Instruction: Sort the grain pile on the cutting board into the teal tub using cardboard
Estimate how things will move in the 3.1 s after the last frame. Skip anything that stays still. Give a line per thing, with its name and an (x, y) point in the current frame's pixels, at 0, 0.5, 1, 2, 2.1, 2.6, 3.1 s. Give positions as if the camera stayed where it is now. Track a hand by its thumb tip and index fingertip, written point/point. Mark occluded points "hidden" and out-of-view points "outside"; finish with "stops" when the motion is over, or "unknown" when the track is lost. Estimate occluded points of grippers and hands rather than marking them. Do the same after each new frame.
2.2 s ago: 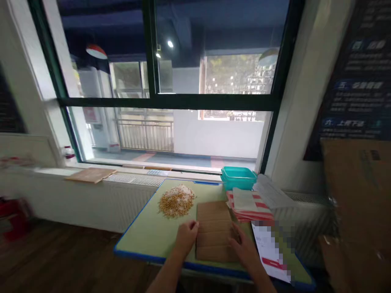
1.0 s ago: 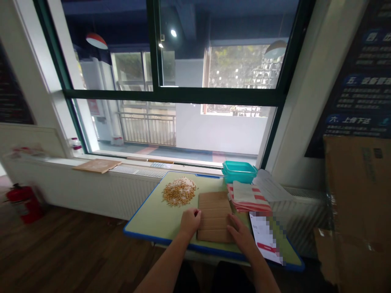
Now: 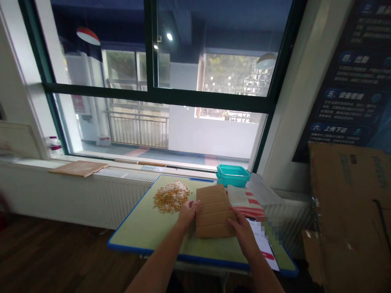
brown cardboard sheet: (214, 212) (208, 194) (211, 196) (195, 195) (197, 194) (198, 196) (201, 197)
teal plastic tub: (233, 173) (233, 173) (233, 174) (236, 171) (235, 170) (234, 169) (237, 164)
left hand: (199, 201)/(200, 203) (198, 193)/(197, 191) (199, 193)/(199, 192) (194, 193)/(195, 188) stops
right hand: (229, 219)/(228, 206) (227, 177)/(225, 173) (234, 178)/(229, 176) (233, 175)/(229, 174) (232, 175)/(228, 174) (231, 173)/(228, 173) (233, 167)/(230, 165)

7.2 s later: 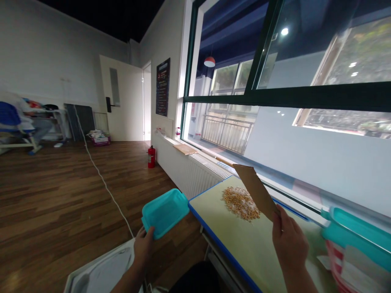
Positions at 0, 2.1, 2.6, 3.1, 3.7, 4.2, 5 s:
brown cardboard sheet: (257, 192) (259, 201) (255, 201) (256, 202) (252, 202) (248, 201) (244, 201)
teal plastic tub: (166, 212) (167, 213) (168, 212) (168, 212) (174, 214) (183, 220) (179, 220)
right hand: (275, 215)/(279, 204) (277, 215)/(282, 206) (275, 217)/(275, 205) (278, 217)/(280, 213) (273, 214)/(275, 214) (266, 214)/(268, 212) (261, 213)/(261, 210)

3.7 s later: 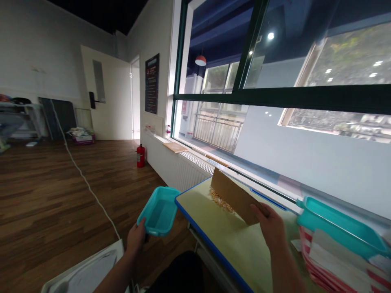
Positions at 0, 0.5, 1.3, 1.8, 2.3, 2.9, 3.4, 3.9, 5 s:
brown cardboard sheet: (235, 195) (231, 194) (228, 194) (223, 193) (220, 193) (217, 196) (211, 196) (201, 196) (200, 200)
teal plastic tub: (159, 211) (168, 217) (164, 217) (168, 221) (167, 222) (165, 221) (167, 216) (165, 214) (169, 220)
pile of yellow and white grain: (222, 201) (222, 201) (228, 196) (225, 193) (222, 194) stops
left hand: (145, 218)/(147, 226) (155, 223)/(157, 229) (151, 226)/(153, 231) (153, 228)/(155, 233) (152, 230)/(154, 233) (151, 227)/(151, 232) (153, 221)/(154, 227) (152, 217)/(154, 221) (156, 226)/(158, 231)
right hand: (253, 205)/(255, 205) (247, 205)/(249, 204) (242, 205)/(243, 203) (237, 204)/(239, 202) (235, 204)/(237, 201) (233, 205)/(234, 202) (228, 207)/(227, 204) (220, 208)/(217, 204) (221, 215)/(216, 208)

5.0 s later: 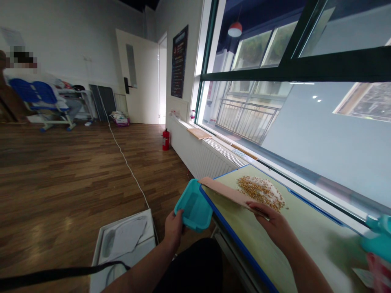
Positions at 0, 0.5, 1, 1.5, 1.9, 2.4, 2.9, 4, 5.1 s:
brown cardboard sheet: (230, 194) (231, 197) (230, 200) (231, 201) (233, 201) (233, 202) (233, 202) (230, 205) (281, 210)
teal plastic tub: (194, 206) (197, 208) (199, 210) (199, 213) (201, 215) (201, 216) (201, 215) (201, 219) (201, 215)
pile of yellow and white grain: (260, 191) (261, 192) (262, 193) (262, 193) (263, 193) (261, 194) (262, 194) (261, 194) (236, 199)
left hand: (182, 209)/(183, 215) (186, 215)/(186, 217) (188, 220)/(189, 221) (188, 222)/(188, 224) (189, 225)/(190, 226) (189, 226)/(189, 226) (190, 226)/(190, 227) (192, 231)/(190, 230) (193, 227)/(192, 226)
right hand: (255, 215)/(248, 206) (263, 219)/(252, 208) (264, 220)/(253, 210) (265, 219)/(256, 210) (267, 219)/(257, 209) (267, 219)/(258, 209) (266, 217)/(259, 210) (263, 217)/(258, 212) (307, 236)/(311, 230)

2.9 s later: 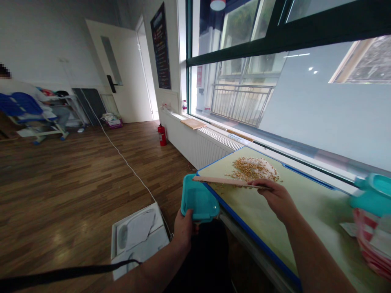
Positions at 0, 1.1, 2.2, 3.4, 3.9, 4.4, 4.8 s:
brown cardboard sheet: (227, 181) (225, 185) (272, 181) (254, 182) (268, 181) (247, 176) (240, 176)
pile of yellow and white grain: (254, 170) (253, 170) (230, 179) (230, 179) (230, 179) (251, 173) (250, 173)
right hand: (258, 190)/(252, 185) (255, 190)/(250, 186) (295, 200)/(299, 195) (267, 204)/(268, 208) (271, 206)/(271, 210) (256, 200)/(258, 201) (249, 200)/(252, 194)

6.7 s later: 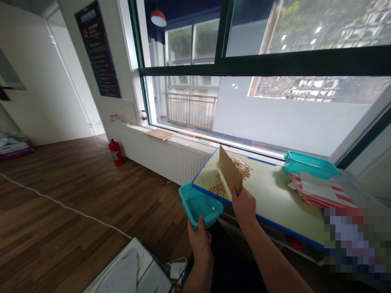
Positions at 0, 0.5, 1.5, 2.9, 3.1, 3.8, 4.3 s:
brown cardboard sheet: (230, 171) (211, 150) (210, 150) (208, 167) (209, 169) (213, 177) (217, 183)
pile of yellow and white grain: (240, 169) (235, 161) stops
left hand: (200, 215)/(198, 215) (199, 211)/(196, 212) (197, 214)/(197, 217) (195, 211)/(193, 212) (196, 212)/(194, 213) (201, 216)/(199, 217) (208, 219)/(206, 222)
right hand: (234, 185)/(236, 188) (222, 160)/(223, 161) (221, 159)/(222, 157) (223, 167)/(223, 164) (224, 168)/(224, 165) unknown

